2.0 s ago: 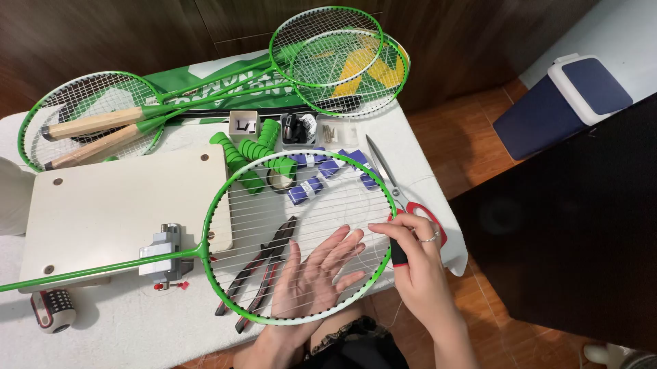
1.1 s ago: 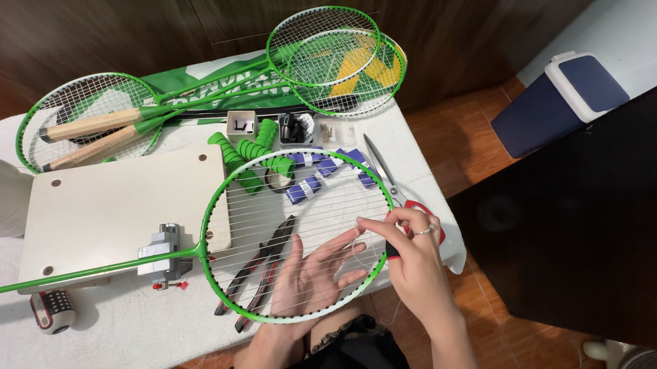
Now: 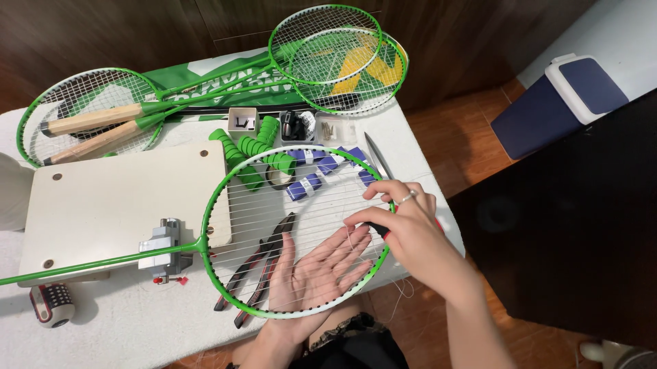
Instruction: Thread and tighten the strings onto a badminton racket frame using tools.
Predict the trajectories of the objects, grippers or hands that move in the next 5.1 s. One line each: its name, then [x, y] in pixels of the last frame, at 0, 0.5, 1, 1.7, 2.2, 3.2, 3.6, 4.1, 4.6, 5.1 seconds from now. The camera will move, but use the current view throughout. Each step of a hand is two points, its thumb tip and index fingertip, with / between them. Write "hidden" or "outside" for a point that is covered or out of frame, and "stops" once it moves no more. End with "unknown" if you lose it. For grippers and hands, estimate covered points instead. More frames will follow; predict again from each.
thin white racket string: [354, 243] [357, 248] [361, 252] [370, 245] [374, 251] [360, 257] [358, 257] [355, 252] [355, 238] [355, 247]
left hand: [282, 233]/[354, 227] [285, 234]/[347, 241] [285, 230]/[351, 224] [287, 234]/[345, 216] [286, 237]/[345, 222] [285, 237]/[331, 213] [283, 236]/[341, 219] [277, 232]/[341, 224] [277, 230]/[341, 220] [279, 230]/[334, 211]
right hand: [390, 234]/[353, 225] [369, 238]/[345, 226] [367, 244]/[357, 231] [383, 224]/[373, 210] [395, 216]/[391, 187] [372, 249]/[342, 237] [389, 255]/[345, 232] [380, 254]/[345, 222] [375, 216]/[362, 206] [364, 229]/[353, 214]

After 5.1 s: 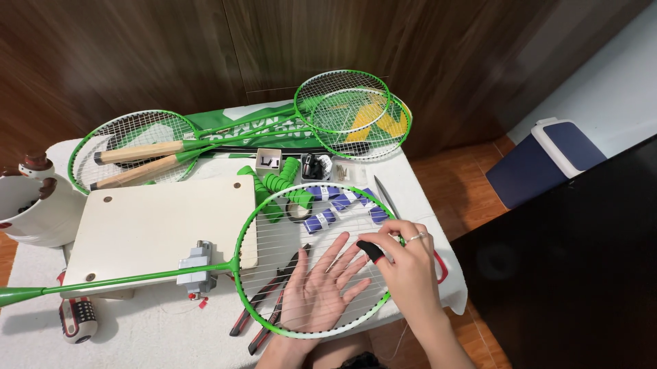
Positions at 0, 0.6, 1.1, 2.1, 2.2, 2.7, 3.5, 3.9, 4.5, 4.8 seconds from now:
left hand: [299, 250]/[347, 237] [302, 250]/[347, 235] [302, 250]/[343, 234] [302, 241]/[353, 236] [302, 239]/[353, 238] [301, 238]/[353, 244] [369, 311]/[372, 272] [344, 261]/[359, 245] [337, 237]/[356, 237] [347, 258]/[360, 237]
right hand: [374, 253]/[365, 238] [378, 261]/[354, 243] [378, 263]/[349, 243] [388, 251]/[366, 232] [386, 251]/[363, 235] [379, 250]/[355, 238] [388, 233]/[369, 225] [415, 247]/[388, 228] [392, 239]/[372, 227] [388, 231]/[369, 222]

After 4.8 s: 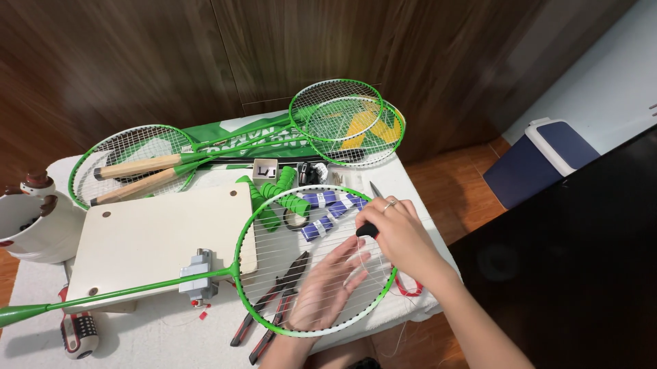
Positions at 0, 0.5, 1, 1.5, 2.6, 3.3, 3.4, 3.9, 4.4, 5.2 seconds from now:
left hand: [343, 261]/[356, 240] [365, 313]/[378, 287] [361, 306]/[383, 290] [366, 318]/[383, 298] [318, 247]/[343, 230] [313, 249]/[341, 231] [312, 249]/[340, 230] [309, 251]/[341, 234] [298, 256]/[325, 232] [295, 247]/[338, 229]
right hand: [382, 232]/[363, 224] [376, 240]/[355, 234] [366, 223]/[357, 217] [376, 190]/[364, 182] [372, 250]/[351, 223] [367, 254]/[346, 235] [366, 254]/[346, 234] [369, 258]/[341, 234] [363, 255]/[342, 237] [368, 257]/[349, 230]

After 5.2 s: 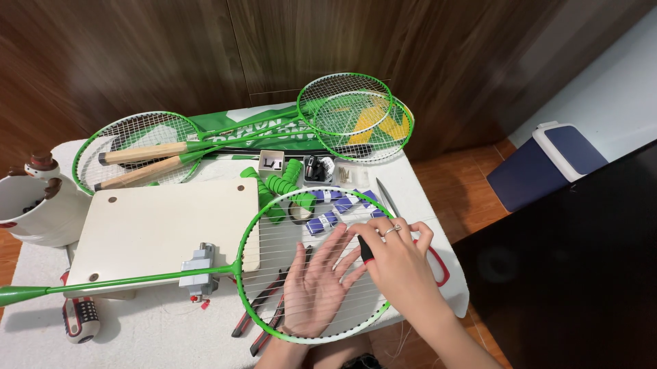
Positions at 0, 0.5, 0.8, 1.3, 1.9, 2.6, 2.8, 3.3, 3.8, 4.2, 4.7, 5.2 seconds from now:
thin white racket string: [363, 266] [367, 267] [368, 268] [371, 265] [368, 258] [368, 256] [367, 257] [369, 258] [368, 255] [367, 257] [371, 252] [370, 245]
left hand: [299, 244]/[343, 227] [297, 246]/[338, 229] [300, 242]/[340, 230] [298, 229]/[348, 222] [306, 234]/[336, 223] [307, 236]/[334, 218] [302, 239]/[334, 221] [303, 229]/[340, 214] [302, 226]/[341, 218] [307, 225]/[340, 214] [317, 228]/[350, 219] [319, 223]/[353, 213]
right hand: [373, 257]/[355, 229] [379, 255]/[355, 229] [378, 254]/[355, 228] [373, 242]/[346, 218] [372, 230]/[353, 213] [370, 240]/[351, 220] [368, 238]/[348, 219] [378, 241]/[354, 213] [381, 223]/[355, 213] [364, 229]/[349, 216] [374, 210]/[370, 197] [396, 215]/[382, 192]

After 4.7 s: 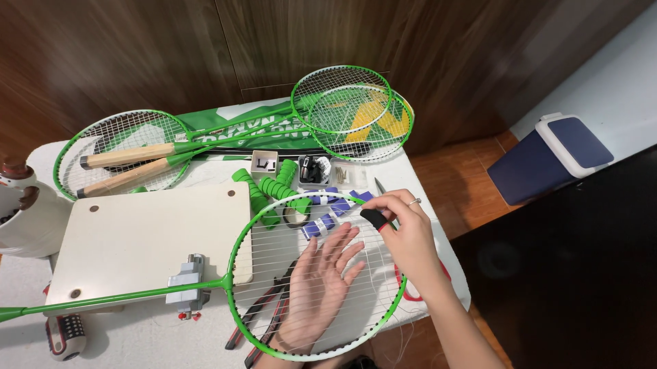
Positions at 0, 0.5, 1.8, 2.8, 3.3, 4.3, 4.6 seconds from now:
thin white racket string: [370, 264] [369, 257] [364, 256] [364, 258] [365, 256] [361, 246] [363, 242]
left hand: [312, 239]/[347, 228] [314, 233]/[350, 221] [313, 230]/[343, 211] [296, 218]/[338, 195] [298, 218]/[340, 199] [314, 315]/[328, 301] unknown
right hand: [373, 219]/[368, 205] [397, 225]/[382, 200] [389, 243]/[355, 213] [395, 241]/[374, 202] [375, 216]/[367, 209] [372, 206]/[355, 196] [366, 200]/[359, 194]

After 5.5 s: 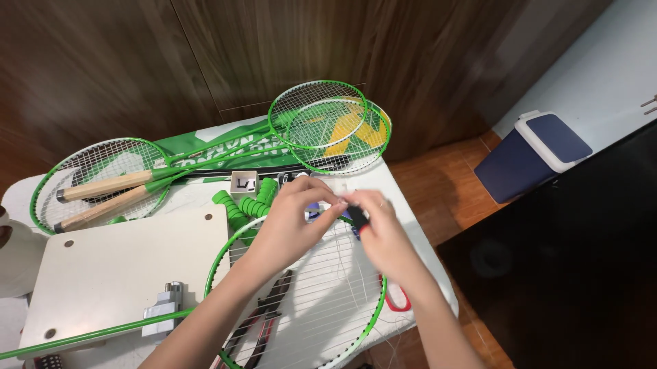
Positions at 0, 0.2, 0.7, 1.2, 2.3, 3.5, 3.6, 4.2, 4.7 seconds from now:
left hand: [340, 211]/[335, 208] [339, 212]/[339, 210] [331, 204]/[332, 204] [331, 209]/[332, 209] [331, 213]/[331, 214] [329, 168]/[329, 168] [331, 178]/[315, 192] [216, 98]/[222, 93] [349, 222]/[353, 203]
right hand: [364, 226]/[343, 198] [353, 238]/[346, 222] [344, 249]/[353, 246] [339, 244]/[351, 244] [349, 246]/[342, 227] [366, 245]/[350, 218] [373, 247]/[357, 225] [383, 265]/[363, 232] [386, 268]/[364, 232]

